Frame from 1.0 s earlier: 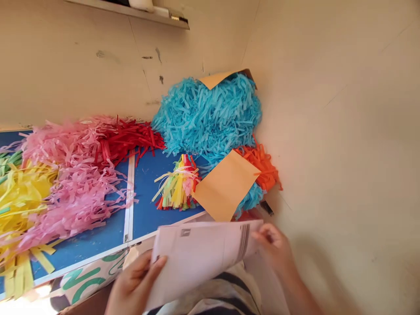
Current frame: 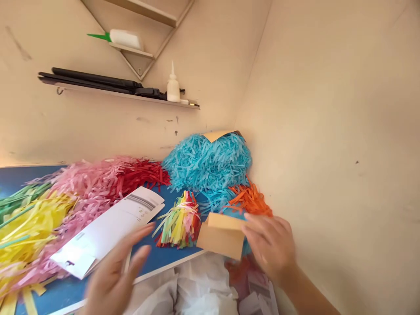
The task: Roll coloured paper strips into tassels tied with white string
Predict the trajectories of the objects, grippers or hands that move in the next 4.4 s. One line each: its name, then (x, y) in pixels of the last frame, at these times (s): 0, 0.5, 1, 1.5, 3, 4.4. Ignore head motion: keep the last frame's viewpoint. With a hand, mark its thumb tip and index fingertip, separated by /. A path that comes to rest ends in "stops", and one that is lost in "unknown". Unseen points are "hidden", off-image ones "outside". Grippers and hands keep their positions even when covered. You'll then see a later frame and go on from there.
tan paper envelope: (222, 236) (226, 281) (212, 280) (215, 276) (211, 281) (211, 281)
right hand: (249, 227)/(241, 226) (239, 299)/(233, 269) (227, 286)/(224, 287) (222, 292)/(221, 299) (218, 293)/(224, 299) (231, 279)/(230, 282)

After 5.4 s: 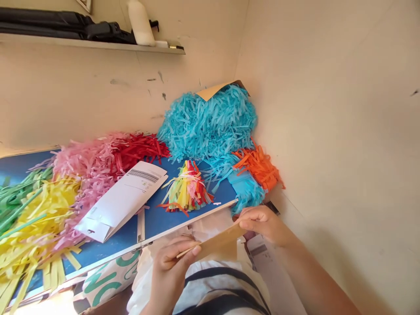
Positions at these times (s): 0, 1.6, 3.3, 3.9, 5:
white printed tassel packet: (123, 201) (123, 201) (145, 198) (141, 190) (170, 180)
tan paper envelope: (215, 245) (244, 163) stops
bunch of multicoloured tassels: (187, 188) (187, 188) (187, 188) (175, 198) hidden
left hand: (196, 246)/(197, 246) (135, 225)/(129, 211) (79, 265)/(52, 250) (103, 222)/(114, 198) (168, 201)/(171, 185)
right hand: (243, 215)/(238, 222) (272, 155)/(269, 159) (142, 189)/(151, 194) (167, 167)/(171, 169) unknown

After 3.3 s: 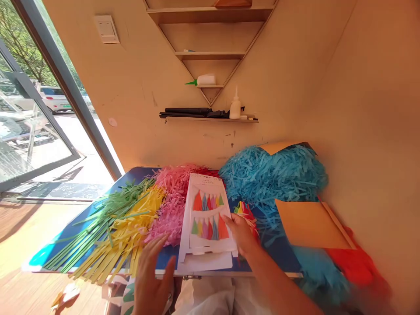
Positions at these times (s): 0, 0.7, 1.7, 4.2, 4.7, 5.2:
white printed tassel packet: (207, 220) (203, 211) (226, 212) (246, 280) (251, 262) (237, 282)
bunch of multicoloured tassels: (246, 216) (236, 232) hidden hidden (278, 246) (248, 263)
left hand: (173, 255)/(168, 233) (185, 228)/(196, 212) (228, 232)/(231, 218) (231, 252)/(229, 252) (231, 282)/(230, 261) (231, 275)/(225, 265)
right hand: (220, 213)/(220, 219) (235, 200)/(234, 202) unknown

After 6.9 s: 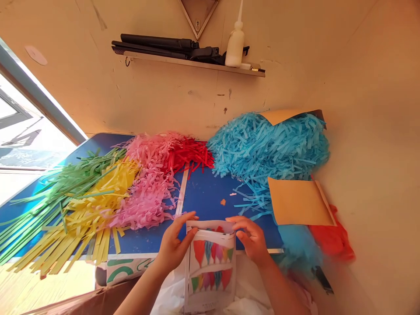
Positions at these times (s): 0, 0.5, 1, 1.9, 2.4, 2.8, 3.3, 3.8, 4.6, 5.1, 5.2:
white printed tassel packet: (211, 266) (211, 264) (212, 264) (212, 273) (212, 270) (212, 274) (212, 279) (214, 282) (206, 295) (206, 298) (202, 308)
bunch of multicoloured tassels: hidden (213, 231) (213, 232) (212, 243) (214, 237) (212, 241) hidden hidden hidden hidden hidden
left hand: (194, 229)/(195, 218) (195, 219)/(201, 217) (191, 221)/(194, 220) (185, 239)/(191, 236) (186, 232)/(192, 228) (187, 234)/(189, 224) (198, 250)/(196, 243) (199, 256)/(200, 252) (202, 269)/(204, 253) (201, 271)/(203, 258) (201, 270)/(206, 259)
right hand: (238, 232)/(233, 229) (229, 218)/(222, 219) (233, 220)/(228, 224) (230, 252)/(234, 235) (231, 244)/(230, 229) (233, 243)/(236, 222) (233, 247)/(230, 238) (235, 251)/(230, 247) (210, 265)/(208, 264) (210, 267)/(208, 269) (210, 270)/(209, 274)

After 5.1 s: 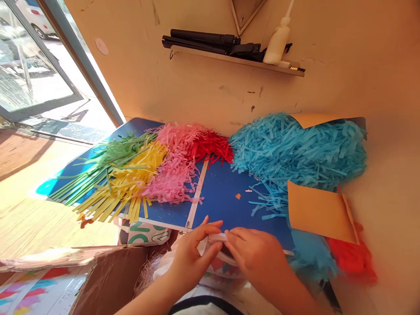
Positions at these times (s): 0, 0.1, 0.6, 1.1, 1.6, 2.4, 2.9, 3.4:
white printed tassel packet: (221, 265) (217, 271) (232, 276) (236, 274) (247, 271) (251, 270) (261, 265) (258, 270)
left hand: (218, 244)/(221, 234) (218, 243)/(223, 235) (239, 274)/(229, 236) (234, 247)/(242, 227) (258, 247)/(265, 237) (263, 252)/(265, 252) (258, 262)/(267, 261) (253, 261)/(262, 260)
right hand: (228, 241)/(224, 244) (227, 244)/(224, 248) (239, 247)/(235, 248) (245, 256)/(247, 241) (244, 254)/(245, 247) (245, 256)/(242, 247) (251, 265)/(246, 253) (255, 266)/(246, 256)

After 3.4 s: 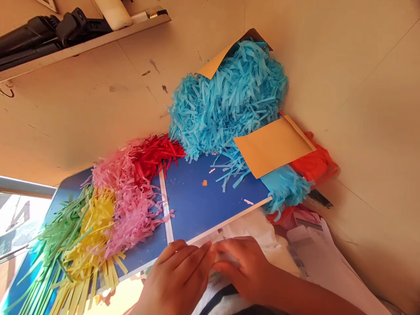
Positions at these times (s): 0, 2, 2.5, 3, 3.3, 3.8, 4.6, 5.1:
white printed tassel packet: (220, 266) (205, 255) (207, 261) (202, 255) (205, 254) (205, 240) (201, 232) (198, 226)
tan paper envelope: (274, 146) (274, 146) (274, 146) (274, 146) (274, 146) (274, 146) (267, 148) (258, 151)
left hand: (206, 266)/(219, 254) (196, 236)/(193, 226) (195, 243)/(198, 237) (183, 213)/(187, 210) (184, 205)/(188, 203) (186, 205)/(189, 204) unknown
right hand: (216, 265)/(212, 255) (302, 242)/(300, 239) (225, 249)/(218, 207) (204, 236)/(199, 213) (202, 255)/(192, 228) (193, 282)/(180, 253) (305, 130)/(306, 125) (288, 131)/(292, 129)

